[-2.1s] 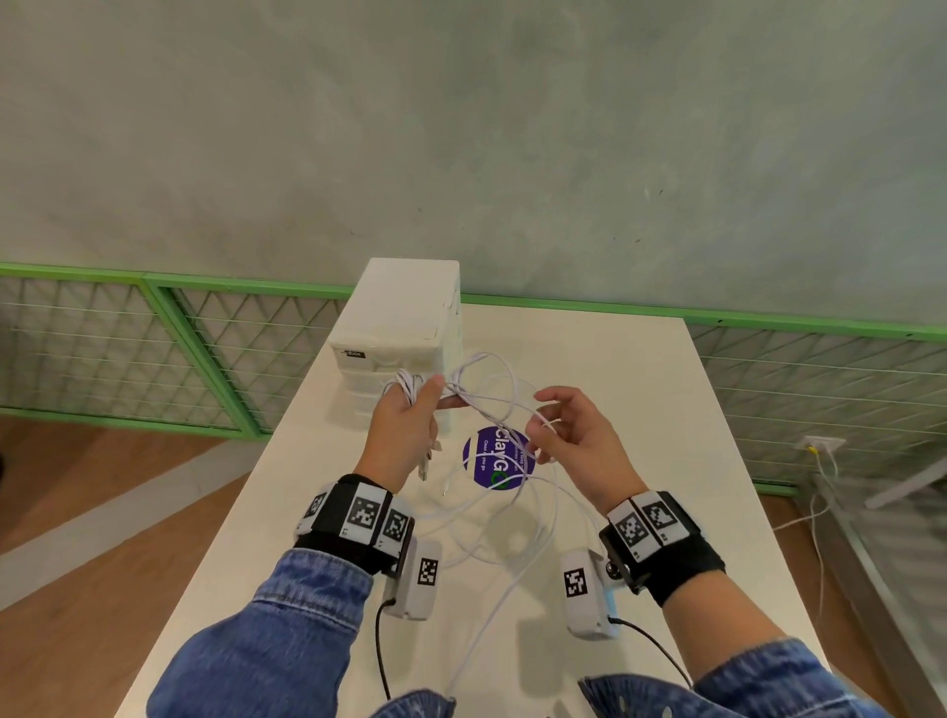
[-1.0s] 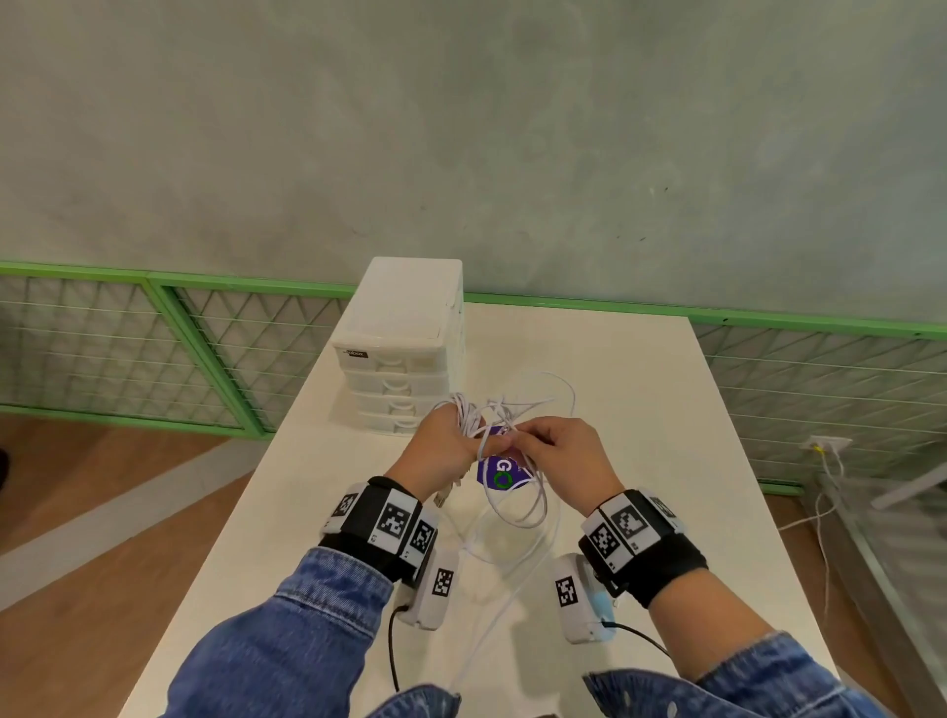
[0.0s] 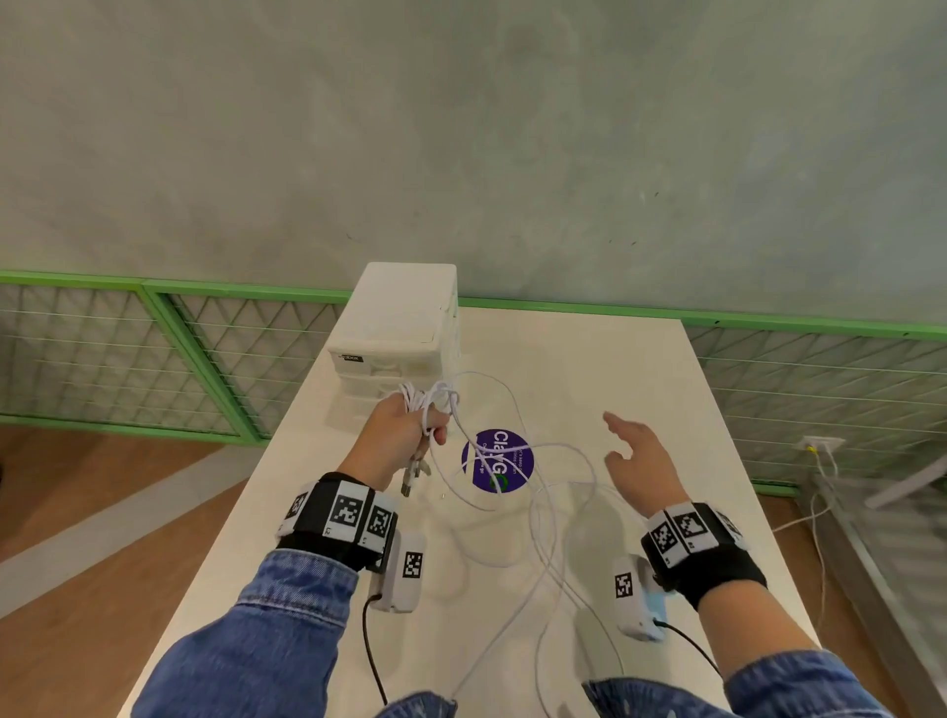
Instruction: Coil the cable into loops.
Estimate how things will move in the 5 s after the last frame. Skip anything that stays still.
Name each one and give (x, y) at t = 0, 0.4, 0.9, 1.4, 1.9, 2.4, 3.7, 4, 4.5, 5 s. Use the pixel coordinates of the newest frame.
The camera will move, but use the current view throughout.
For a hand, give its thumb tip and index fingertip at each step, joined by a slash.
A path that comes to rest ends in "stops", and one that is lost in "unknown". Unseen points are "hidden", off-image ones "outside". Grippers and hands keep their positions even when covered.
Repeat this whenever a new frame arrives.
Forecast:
white USB cable bundle: (436, 403) (454, 410) (411, 398) (441, 402) (458, 430) (455, 412) (428, 399) (448, 404) (451, 417) (446, 409)
left hand: (442, 419)/(439, 434) (472, 424)/(471, 438) (427, 406)/(420, 418) (441, 419)/(447, 431) (488, 445)/(476, 464) (479, 412)/(468, 439) (443, 394)/(430, 420) (496, 412)/(465, 415) (479, 436)/(456, 441) (471, 418)/(441, 433)
right hand: (609, 450)/(601, 418) (491, 442)/(488, 441) (536, 471)/(534, 471) (565, 434)/(561, 414) (550, 427)/(540, 433) (547, 424)/(533, 418) (520, 407)/(505, 398) (521, 428)/(510, 413) (553, 415)/(555, 406) (528, 445)/(530, 442)

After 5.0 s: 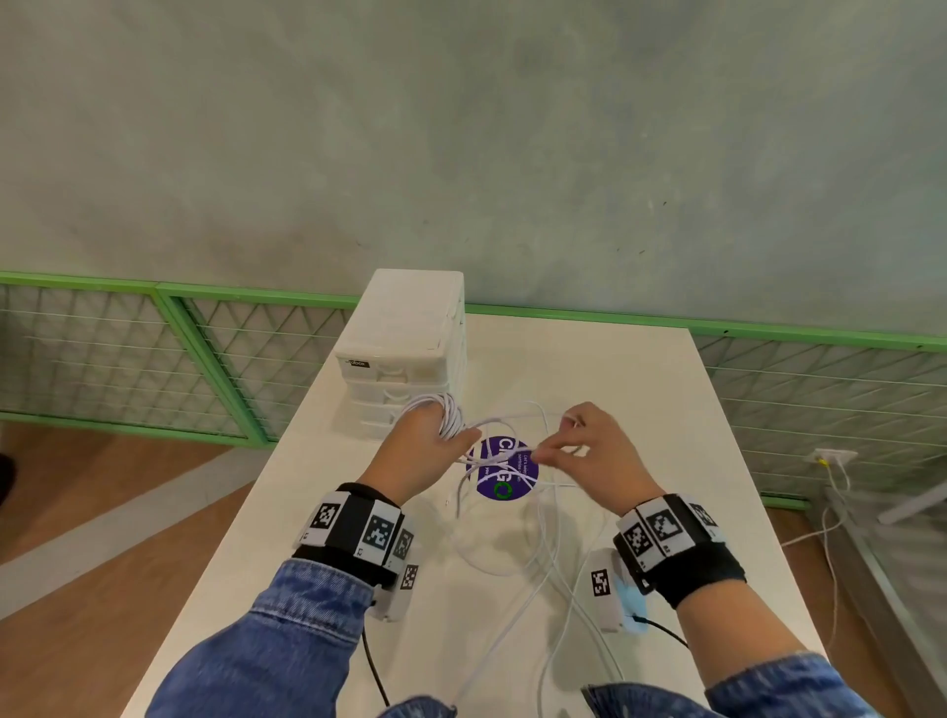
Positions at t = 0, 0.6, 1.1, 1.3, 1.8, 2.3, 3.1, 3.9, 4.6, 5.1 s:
white USB cable bundle: (450, 416) (444, 409) (426, 410) (411, 403) (449, 403) (408, 416) (492, 409) (487, 422) (470, 427) (429, 432)
left hand: (475, 426)/(444, 440) (471, 413)/(448, 442) (450, 407)/(429, 438) (434, 403)/(409, 427) (476, 405)/(457, 436) (428, 412)/(436, 448) (506, 391)/(502, 424) (487, 405)/(490, 448) (480, 415)/(476, 464) (443, 436)/(436, 459)
right hand: (531, 453)/(534, 451) (600, 423)/(582, 370) (587, 411)/(583, 412) (661, 416)/(651, 419) (517, 439)/(506, 404) (646, 425)/(635, 424) (567, 377)/(550, 377) (531, 428)/(520, 404) (616, 404)/(603, 384) (684, 387)/(674, 384)

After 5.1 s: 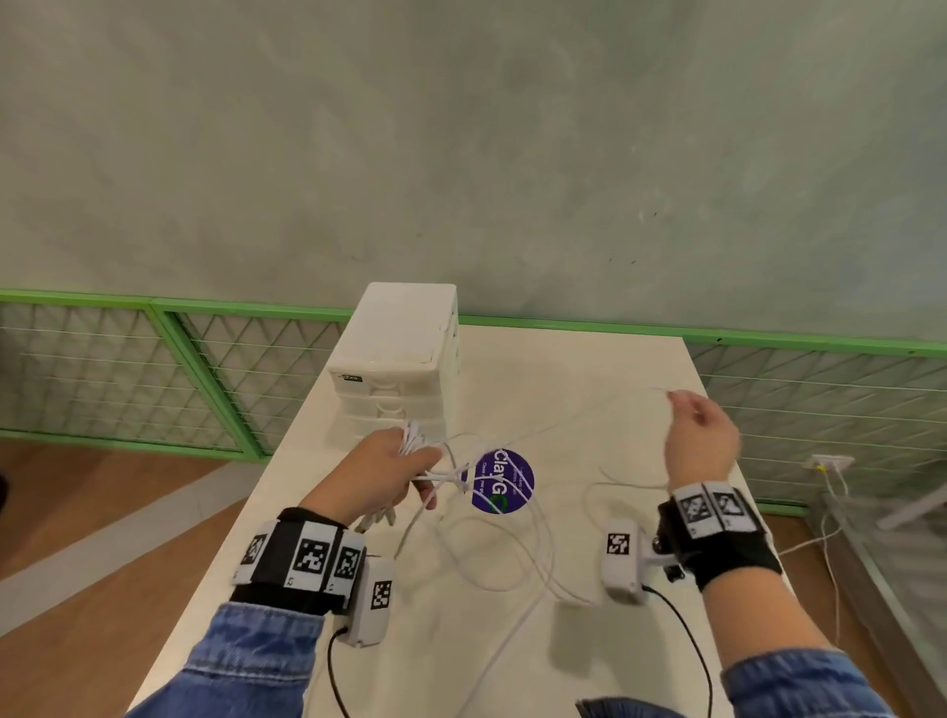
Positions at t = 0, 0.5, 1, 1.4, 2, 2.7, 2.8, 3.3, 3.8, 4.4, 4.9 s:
white USB cable bundle: (422, 447) (457, 442) (426, 434) (401, 432) (445, 451) (445, 459) (428, 452) (461, 436) (506, 417) (451, 354) (436, 386)
left hand: (435, 452)/(428, 475) (468, 434)/(467, 473) (445, 430)/(441, 478) (419, 429)/(415, 474) (458, 410)/(445, 447) (486, 460)/(438, 470) (459, 438)/(421, 458) (497, 408)/(470, 446) (527, 409)/(507, 448) (422, 302)/(456, 315) (467, 387)/(466, 414)
right hand: (676, 398)/(667, 395) (517, 449)/(504, 421) (523, 449)/(515, 457) (651, 482)/(637, 485) (506, 466)/(494, 465) (575, 422)/(575, 445) (578, 431)/(571, 444) (488, 459)/(492, 434) (531, 430)/(505, 398) (499, 488)/(476, 479) (481, 460)/(472, 459)

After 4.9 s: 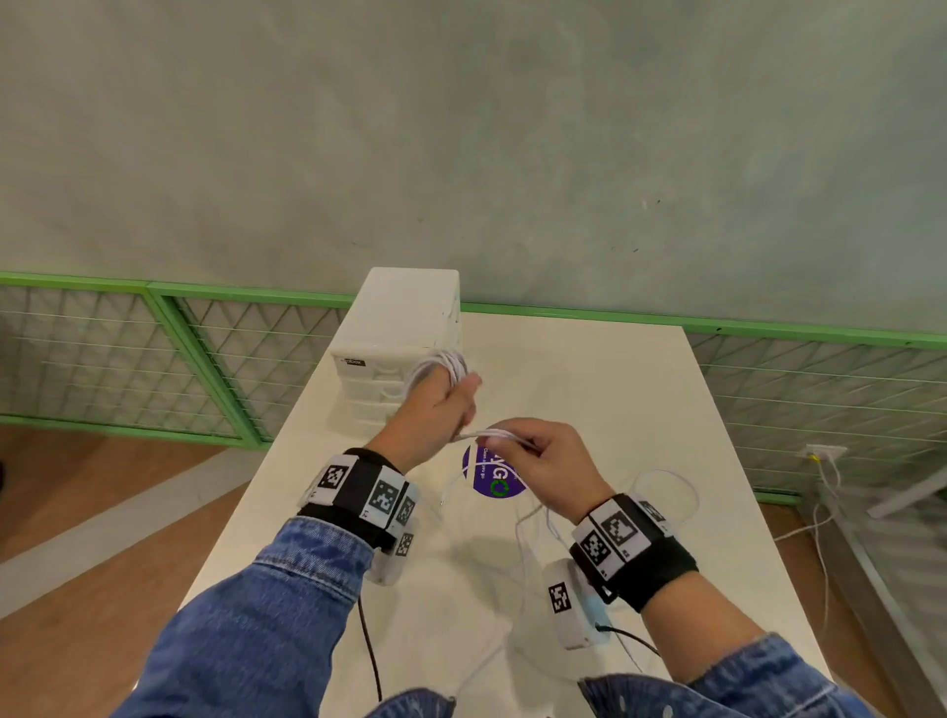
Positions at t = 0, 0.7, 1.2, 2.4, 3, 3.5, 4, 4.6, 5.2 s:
white USB cable bundle: (442, 369) (526, 410) (482, 355) (528, 434) (501, 399) (422, 370) (472, 448) (506, 444) (508, 402)
left hand: (473, 370)/(471, 396) (514, 354)/(551, 428) (445, 299)/(503, 312) (538, 398)/(540, 460) (451, 338)/(515, 391) (429, 347)/(450, 350) (504, 443)/(488, 479) (519, 401)/(513, 464) (490, 340)/(544, 384)
right hand: (486, 441)/(478, 440) (533, 442)/(513, 443) (508, 466)/(498, 474) (555, 420)/(534, 408) (509, 503)/(506, 528) (478, 502)/(462, 496) (502, 453)/(491, 441) (543, 450)/(515, 403) (502, 472)/(494, 494)

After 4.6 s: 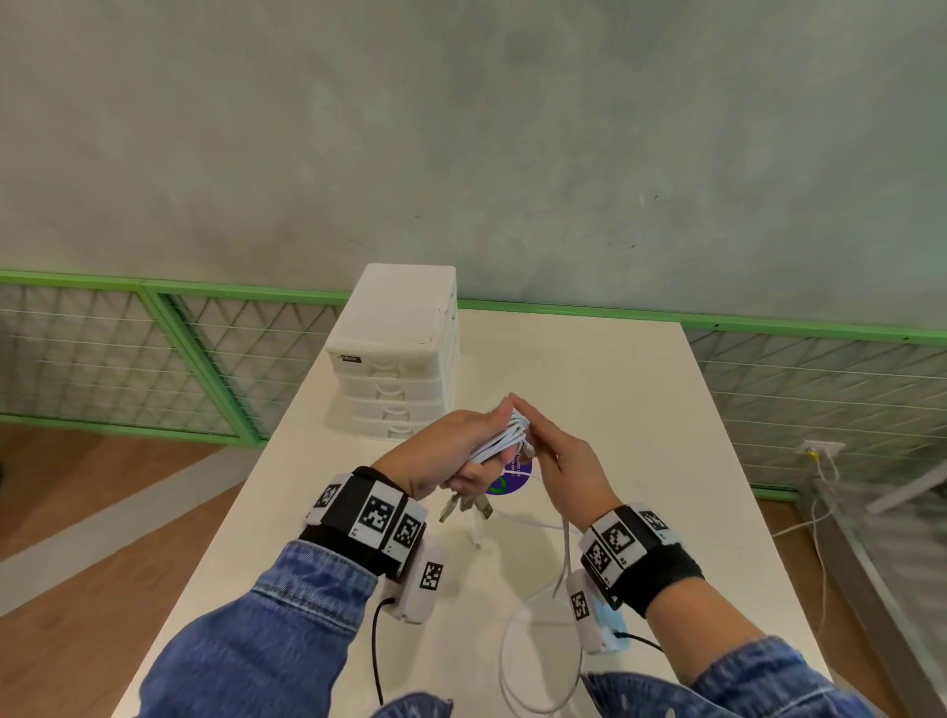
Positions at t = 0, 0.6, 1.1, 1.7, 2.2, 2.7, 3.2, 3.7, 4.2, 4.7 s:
white USB cable bundle: (502, 440) (503, 397) (441, 345) (513, 433) (493, 399) (440, 355) (400, 351) (484, 434) (500, 457) (467, 380)
left hand: (514, 396)/(508, 460) (484, 334)/(539, 378) (482, 344)/(486, 353) (535, 422)/(523, 464) (479, 341)/(497, 398) (398, 302)/(436, 330) (406, 317)/(424, 336) (497, 393)/(493, 457) (506, 409)/(514, 459) (428, 322)/(478, 342)
right hand: (539, 446)/(511, 399) (498, 468)/(490, 490) (500, 459)/(486, 462) (541, 424)/(517, 405) (551, 434)/(539, 442) (536, 410)/(525, 419) (488, 460)/(467, 452) (489, 450)/(502, 426) (536, 424)/(516, 406) (510, 481)/(495, 487)

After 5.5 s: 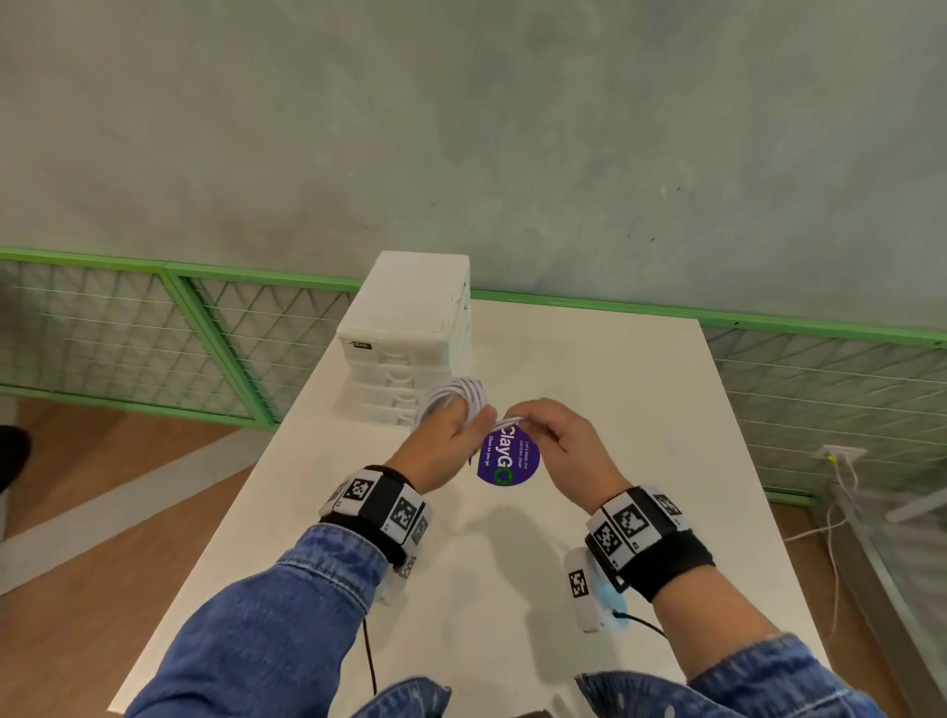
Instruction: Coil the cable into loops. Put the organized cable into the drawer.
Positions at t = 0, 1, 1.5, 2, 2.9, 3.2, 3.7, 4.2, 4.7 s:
white USB cable bundle: (456, 398) (543, 421) (580, 398) (527, 403) (428, 379) (433, 387) (454, 361) (459, 372) (458, 372)
translucent white plastic drawer: (392, 397) (392, 397) (392, 397) (392, 397) (392, 397) (392, 397) (392, 397) (402, 399) (393, 427)
left hand: (501, 403)/(483, 434) (561, 395)/(560, 411) (592, 363)/(583, 374) (538, 394)/(536, 380) (428, 367)/(429, 359) (434, 373)/(440, 365) (396, 396)/(398, 401) (408, 400)/(403, 401) (401, 439)/(399, 440)
right hand: (525, 427)/(503, 418) (568, 366)/(541, 374) (621, 346)/(577, 346) (572, 366)/(512, 383) (469, 338)/(443, 360) (475, 343)/(456, 388) (438, 313)/(439, 313) (435, 325)/(439, 321) (430, 328)/(446, 320)

